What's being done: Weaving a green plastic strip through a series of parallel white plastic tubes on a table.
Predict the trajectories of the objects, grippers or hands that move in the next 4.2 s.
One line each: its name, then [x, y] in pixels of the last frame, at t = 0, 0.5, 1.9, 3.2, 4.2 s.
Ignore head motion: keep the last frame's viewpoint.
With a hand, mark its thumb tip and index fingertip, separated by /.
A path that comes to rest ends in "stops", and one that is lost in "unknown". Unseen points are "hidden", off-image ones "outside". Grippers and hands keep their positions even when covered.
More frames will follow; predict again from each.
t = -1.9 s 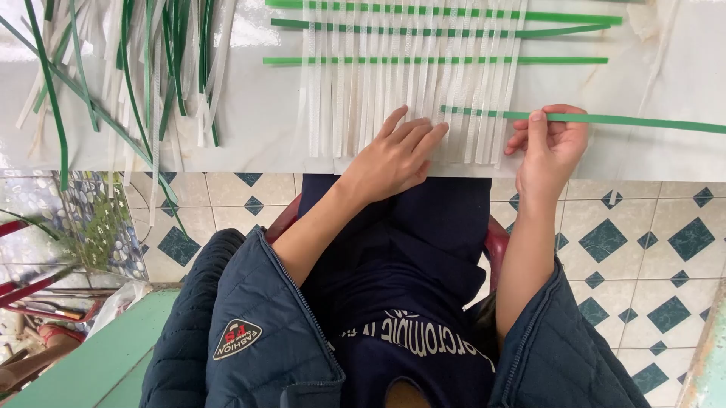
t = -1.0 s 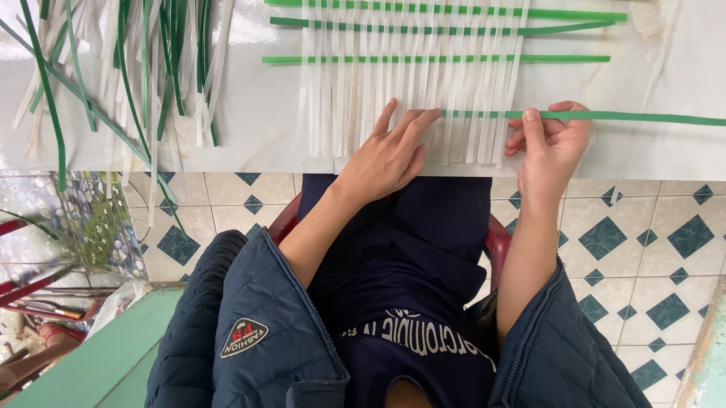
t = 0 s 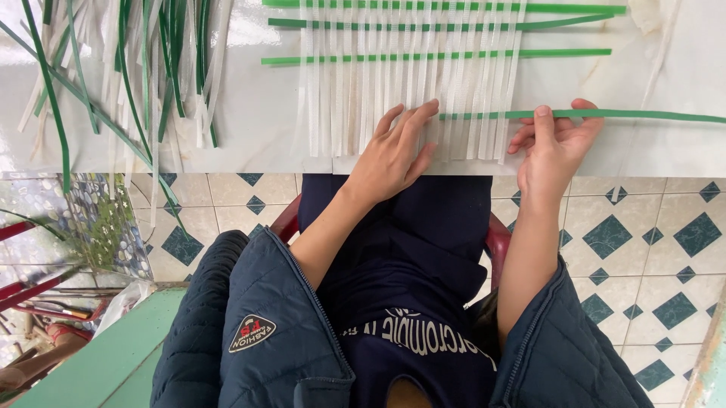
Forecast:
left hand: [432, 141]/[433, 109] [437, 144]/[434, 102] [405, 151]/[441, 115] [422, 146]/[416, 114] [432, 146]/[415, 104]

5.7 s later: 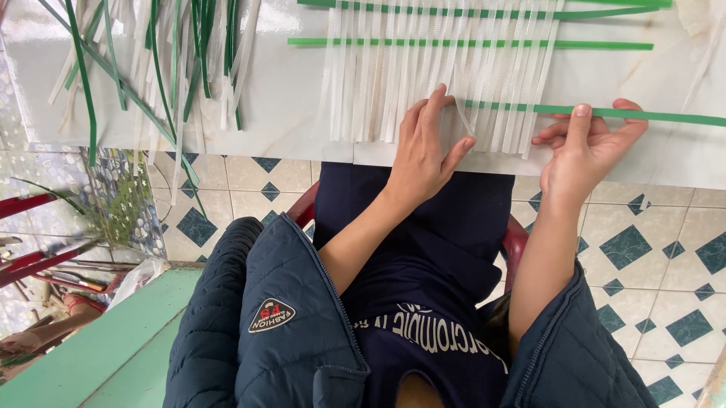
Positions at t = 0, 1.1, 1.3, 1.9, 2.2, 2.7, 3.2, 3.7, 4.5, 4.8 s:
long green plastic strip: [607, 112] [605, 112] [605, 111] [606, 112] [605, 113] [605, 115] [599, 116] [598, 119] [590, 116] [589, 117]
left hand: [472, 139]/[441, 89] [480, 139]/[445, 87] [479, 139]/[444, 88] [445, 145]/[442, 78] [426, 150]/[456, 94] [416, 140]/[447, 92] [429, 146]/[432, 121] [420, 129]/[424, 100] [439, 151]/[422, 118] [438, 151]/[425, 133]
right hand: [586, 105]/[610, 105] [588, 104]/[599, 108] [587, 102]/[600, 107] [588, 102]/[601, 108] [586, 105]/[598, 109] [583, 106]/[596, 110] [605, 110]/[592, 108] [592, 112]/[614, 117] [598, 111]/[614, 113] [590, 112]/[607, 114]

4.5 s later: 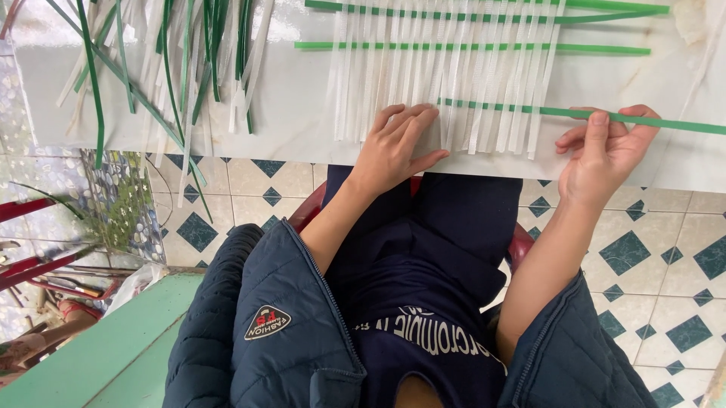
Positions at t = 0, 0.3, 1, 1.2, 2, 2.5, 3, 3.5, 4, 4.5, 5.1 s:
left hand: [450, 149]/[434, 116] [450, 149]/[436, 131] [457, 150]/[438, 111] [457, 149]/[439, 109] [451, 150]/[438, 112] [451, 149]/[437, 112] [451, 150]/[436, 111] [450, 150]/[436, 112] [443, 145]/[435, 120] [427, 145]/[431, 126] [422, 145]/[434, 106]
right hand: [604, 110]/[620, 112] [596, 112]/[613, 113] [596, 111]/[614, 112] [596, 111]/[613, 111] [597, 110]/[609, 113] [596, 104]/[605, 108] [593, 106]/[601, 111] [591, 115]/[605, 119] [590, 107]/[601, 107] stops

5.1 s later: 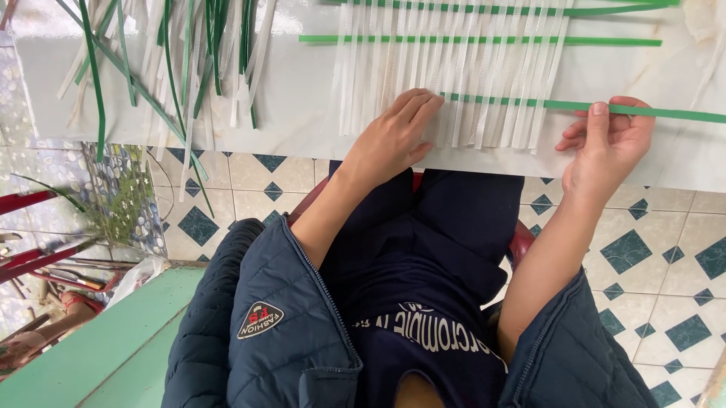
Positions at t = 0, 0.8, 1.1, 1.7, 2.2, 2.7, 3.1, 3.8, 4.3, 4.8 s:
left hand: [427, 142]/[441, 103] [425, 138]/[442, 101] [429, 136]/[444, 95] [432, 140]/[441, 90] [433, 140]/[441, 89] [438, 140]/[441, 90] [442, 137]/[435, 90] [432, 143]/[432, 80] [419, 138]/[431, 84] [419, 135]/[436, 94]

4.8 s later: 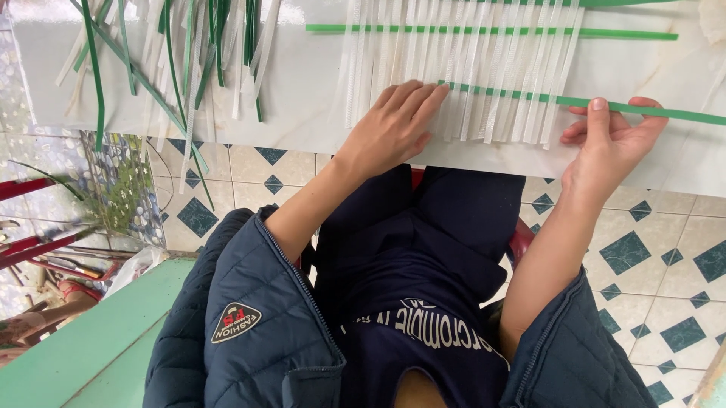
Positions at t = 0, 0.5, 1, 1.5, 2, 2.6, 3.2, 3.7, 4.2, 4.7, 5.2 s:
left hand: [425, 131]/[444, 90] [425, 119]/[446, 96] [433, 141]/[438, 95] [432, 122]/[430, 90] [441, 123]/[433, 85] [445, 125]/[435, 91] [442, 140]/[436, 83] [415, 127]/[440, 76] [411, 132]/[440, 76] [416, 132]/[443, 74] [411, 119]/[442, 78]
right hand: [604, 99]/[629, 103] [605, 100]/[630, 104] [630, 100]/[627, 104] [622, 106]/[643, 106] [621, 108]/[646, 108] [617, 110]/[642, 108] [614, 104]/[637, 107] stops

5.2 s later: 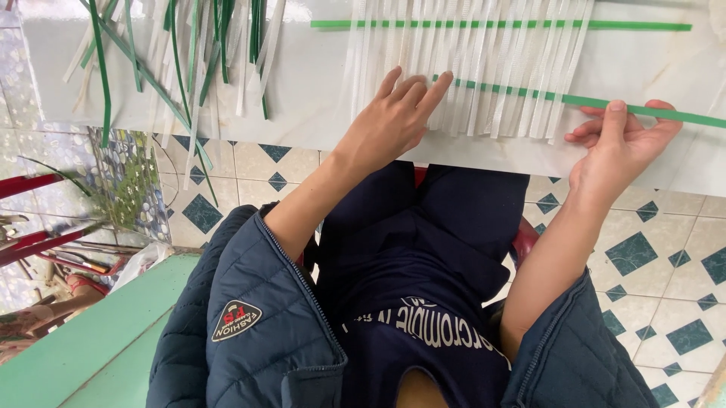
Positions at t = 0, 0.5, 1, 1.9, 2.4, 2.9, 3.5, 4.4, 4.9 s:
left hand: [416, 117]/[447, 75] [407, 108]/[442, 85] [417, 121]/[442, 83] [421, 125]/[435, 78] [424, 127]/[434, 79] [425, 104]/[431, 78] [424, 103]/[432, 77] [418, 98]/[426, 73] [416, 99]/[432, 65]

